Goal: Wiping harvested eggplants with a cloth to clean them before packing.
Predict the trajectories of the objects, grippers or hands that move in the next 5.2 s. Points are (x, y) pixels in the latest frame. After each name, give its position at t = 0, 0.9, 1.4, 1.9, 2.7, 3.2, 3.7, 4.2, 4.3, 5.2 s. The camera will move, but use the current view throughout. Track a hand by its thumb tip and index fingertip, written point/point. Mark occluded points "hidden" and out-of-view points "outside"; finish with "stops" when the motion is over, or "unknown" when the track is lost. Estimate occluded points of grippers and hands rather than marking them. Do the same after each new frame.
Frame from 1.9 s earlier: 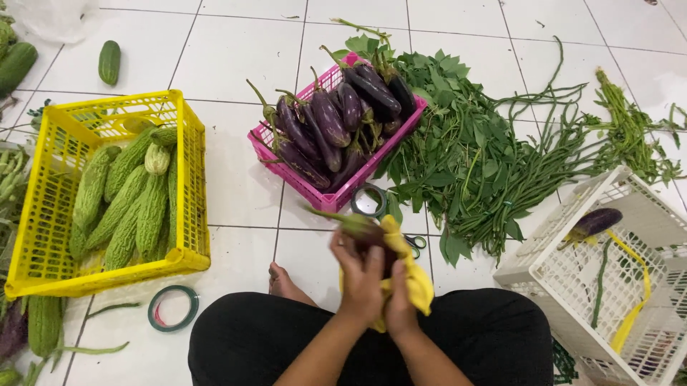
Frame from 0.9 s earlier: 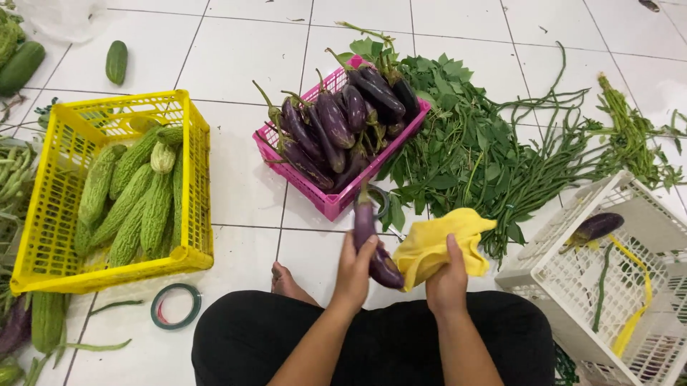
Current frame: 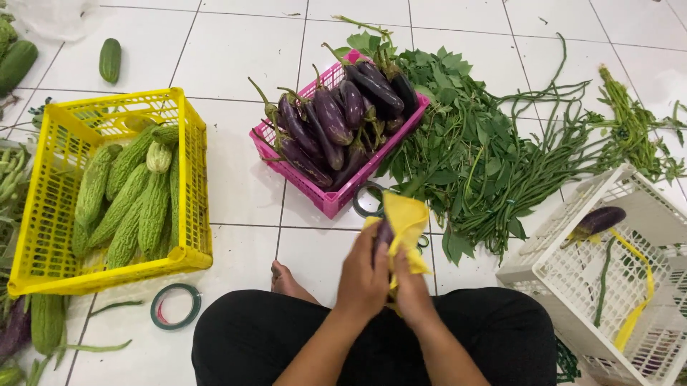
yellow cloth: (406, 231) (378, 260) (397, 261) (394, 234) (358, 264) (401, 253) (356, 288) (384, 294) (376, 294) (406, 215)
plump purple eggplant: (382, 238) (340, 227) (356, 234) (389, 269) (354, 229) (407, 258) (345, 236) (375, 244) (366, 237) (390, 240)
left hand: (383, 247)/(383, 225) (333, 247)/(323, 212) (359, 239)/(367, 213) (382, 252)/(398, 263) (344, 234)/(339, 216) (399, 264)/(398, 253) (339, 242)/(332, 220) (396, 250)/(384, 246) (386, 243)/(377, 244) (383, 249)/(383, 218)
right hand: (406, 253)/(392, 250) (372, 274)/(367, 263) (410, 250)/(400, 247) (407, 269)/(417, 216) (369, 275)/(379, 236) (424, 256)/(421, 235) (371, 271)/(374, 244) (376, 257)/(367, 257) (371, 258)/(360, 262) (410, 253)/(417, 225)

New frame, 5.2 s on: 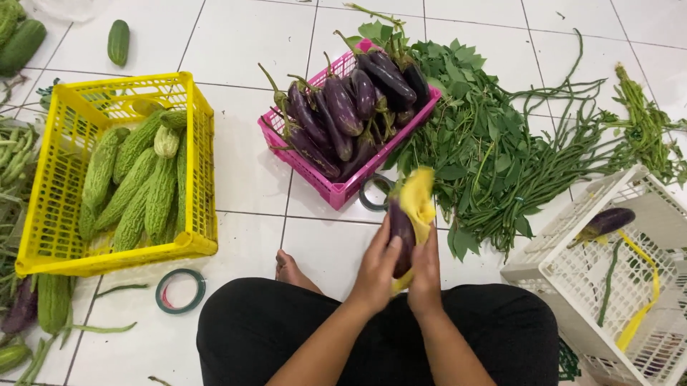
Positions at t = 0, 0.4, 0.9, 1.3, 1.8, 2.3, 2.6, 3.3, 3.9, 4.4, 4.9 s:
yellow cloth: (418, 209) (374, 222) (417, 237) (365, 244) (354, 249) (361, 249) (457, 247) (433, 269) (425, 268) (432, 249) (387, 216)
plump purple eggplant: (400, 234) (355, 204) (390, 251) (328, 183) (318, 120) (326, 137) stops
slender dark eggplant: hidden hidden hidden hidden hidden hidden hidden (615, 321) (582, 310) (623, 270) (393, 238)
left hand: (396, 242)/(395, 211) (334, 225)/(354, 203) (412, 248)/(392, 215) (339, 177)/(316, 172) (341, 130)/(304, 108) (343, 126)/(301, 104) (467, 289)/(450, 222) (412, 285)/(428, 259) (410, 286)/(421, 265) (440, 271)/(425, 227) (409, 238)/(391, 212)
right hand: (421, 247)/(429, 220) (362, 269)/(359, 242) (419, 242)/(411, 241) (377, 253)/(364, 255) (364, 246)/(356, 250) (375, 242)/(377, 238) (513, 263)/(473, 230) (645, 312)/(658, 304) (588, 331)/(589, 316) (610, 278)/(613, 261) (428, 241)/(410, 223)

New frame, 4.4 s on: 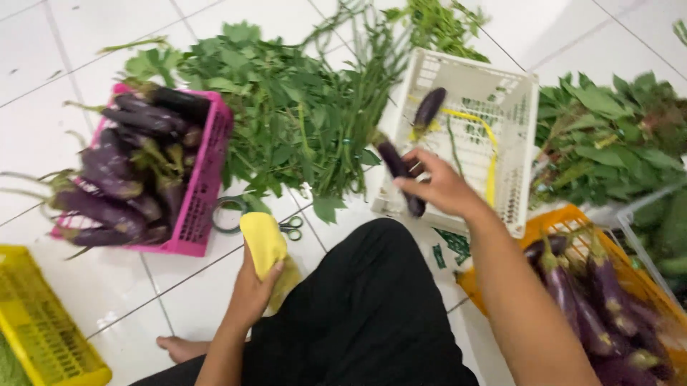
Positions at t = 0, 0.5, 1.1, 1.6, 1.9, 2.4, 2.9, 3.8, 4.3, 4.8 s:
yellow cloth: (266, 249) (190, 255) (255, 218) (263, 229) (295, 206) (226, 261) (250, 231) (260, 298) (241, 300) (262, 224)
slender dark eggplant: (400, 175) (191, 278) (217, 248) (165, 276) (164, 276) (166, 250) (221, 256) (187, 282) (162, 280) (190, 272)
left hand: (279, 266)/(253, 232) (215, 265)/(198, 245) (211, 255)/(184, 247) (169, 255)/(183, 248) (163, 259)/(181, 257) (178, 262)/(193, 244) (226, 264)/(219, 247) (207, 268)/(201, 271) (181, 269)/(181, 255) (209, 269)/(192, 244)
right hand: (401, 185)/(401, 167) (216, 265)/(200, 254) (251, 261)/(257, 235) (287, 220)/(291, 204) (317, 204)/(309, 188) (228, 321)/(215, 283) (261, 274)/(255, 264) (252, 265)/(242, 271) (233, 280)/(228, 290) (281, 244)/(265, 249)

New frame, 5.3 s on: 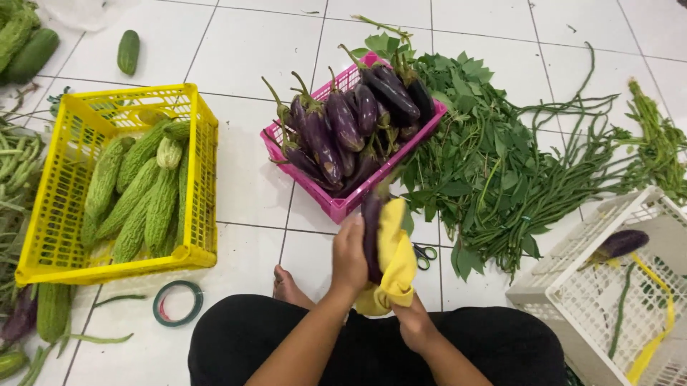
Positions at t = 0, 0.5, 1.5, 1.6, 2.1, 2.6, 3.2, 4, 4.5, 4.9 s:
yellow cloth: (393, 263) (410, 257) (453, 233) (441, 229) (447, 230) (415, 229) (417, 243) (404, 271) (377, 310) (428, 267)
slender dark eggplant: (371, 234) (420, 242) (423, 245) (419, 244) (425, 259) (402, 249) (395, 238) (388, 234) (381, 264) (359, 244)
left hand: (356, 221)/(375, 227) (418, 255)/(413, 228) (416, 261)/(414, 244) (415, 257)/(411, 242) (425, 278)/(422, 249) (398, 249)/(405, 237) (394, 242)/(396, 230) (409, 259)/(382, 221) (416, 266)/(416, 260) (376, 221)/(372, 229)
right hand: (394, 304)/(386, 284) (424, 264)/(410, 250) (444, 266)/(431, 253) (443, 267)/(427, 247) (447, 267)/(433, 261) (415, 282)/(411, 254) (410, 288)/(399, 272) (420, 267)/(414, 254) (416, 278)/(394, 266) (455, 261)/(451, 250)

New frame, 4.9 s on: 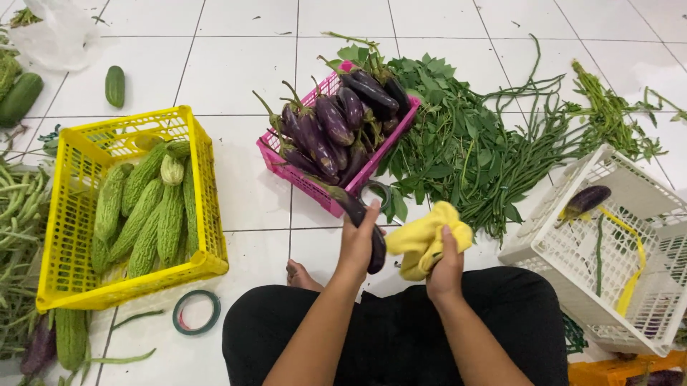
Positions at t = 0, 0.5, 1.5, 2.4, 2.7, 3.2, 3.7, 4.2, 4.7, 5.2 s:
yellow cloth: (427, 240) (425, 228) (401, 249) (396, 267) (444, 220) (416, 248) (425, 244) (455, 240) (395, 272) (418, 254)
slender dark eggplant: (363, 223) (403, 217) (376, 222) (361, 211) (396, 215) (374, 205) (402, 209) (431, 225) (367, 208) (402, 210)
left hand: (376, 199)/(372, 210) (405, 228)/(410, 224) (372, 217)/(369, 203) (375, 203)/(377, 210) (401, 218)/(400, 212) (369, 211)/(373, 204) (401, 227)/(403, 217) (425, 244)/(425, 232) (363, 212)/(363, 199) (400, 229)/(399, 212)
right hand: (450, 230)/(445, 222) (436, 250)/(415, 231) (409, 261)/(399, 242) (414, 238)/(400, 236) (469, 224)/(442, 208) (398, 279)/(388, 258) (416, 273)/(412, 249) (460, 253)/(434, 237) (380, 294)/(371, 282) (417, 273)/(401, 260)

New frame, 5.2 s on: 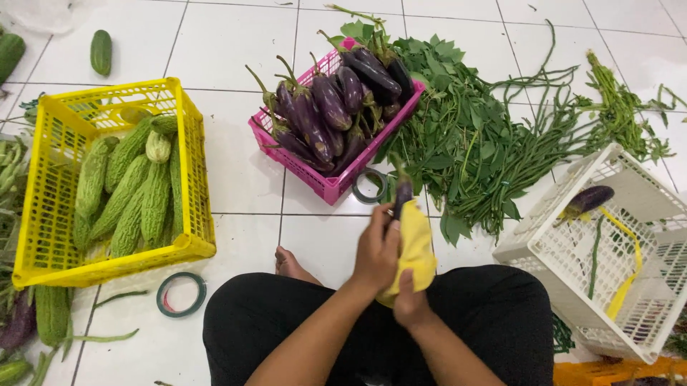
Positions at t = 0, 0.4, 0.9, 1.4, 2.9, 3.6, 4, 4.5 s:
yellow cloth: (414, 250) (406, 252) (407, 256) (383, 282) (420, 225) (384, 274) (418, 238) (433, 184)
slender dark eggplant: (400, 206) (389, 211) (386, 211) (343, 194) (402, 211) (361, 204) (367, 203) (383, 220)
left hand: (397, 225)/(397, 207) (384, 216)/(389, 207) (385, 217)/(386, 204) (335, 195)/(342, 184) (411, 228)/(392, 200) (384, 201)/(366, 189) (375, 202)/(367, 180) (382, 199)/(388, 196)
right hand: (412, 270)/(396, 255) (410, 265)/(399, 251) (415, 265)/(397, 248) (385, 244)/(390, 250) (433, 235)/(422, 222) (394, 251)/(383, 260) (449, 229)/(436, 230) (441, 205)/(443, 181)

